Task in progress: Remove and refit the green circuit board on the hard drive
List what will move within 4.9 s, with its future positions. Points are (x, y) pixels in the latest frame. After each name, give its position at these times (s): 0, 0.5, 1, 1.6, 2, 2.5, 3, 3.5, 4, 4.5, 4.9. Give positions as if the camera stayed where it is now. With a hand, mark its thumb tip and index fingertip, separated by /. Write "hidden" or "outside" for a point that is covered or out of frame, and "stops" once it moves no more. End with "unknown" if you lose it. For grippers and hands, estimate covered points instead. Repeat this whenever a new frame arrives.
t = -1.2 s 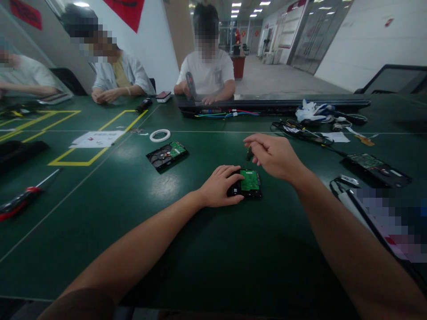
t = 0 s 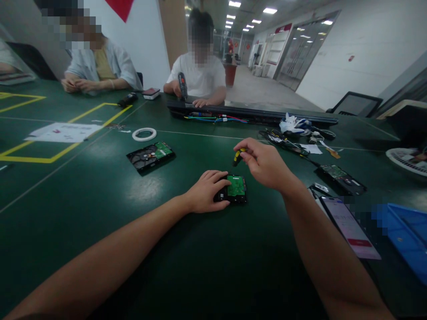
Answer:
right hand: (243, 154)/(235, 151) (239, 154)/(239, 151) (237, 151)/(242, 154) (235, 152)/(239, 153) (232, 152)/(244, 155) (241, 152)/(229, 148) (232, 152)/(235, 151) (240, 152)/(235, 146) stops

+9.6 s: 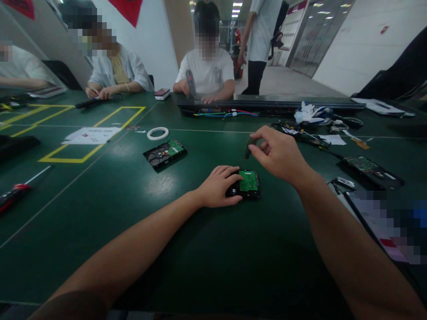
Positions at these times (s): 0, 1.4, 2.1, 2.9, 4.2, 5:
right hand: (253, 147)/(252, 141) (252, 146)/(250, 140) (249, 145)/(248, 140) (250, 146)/(244, 137) (244, 148)/(250, 141) (243, 149)/(247, 142)

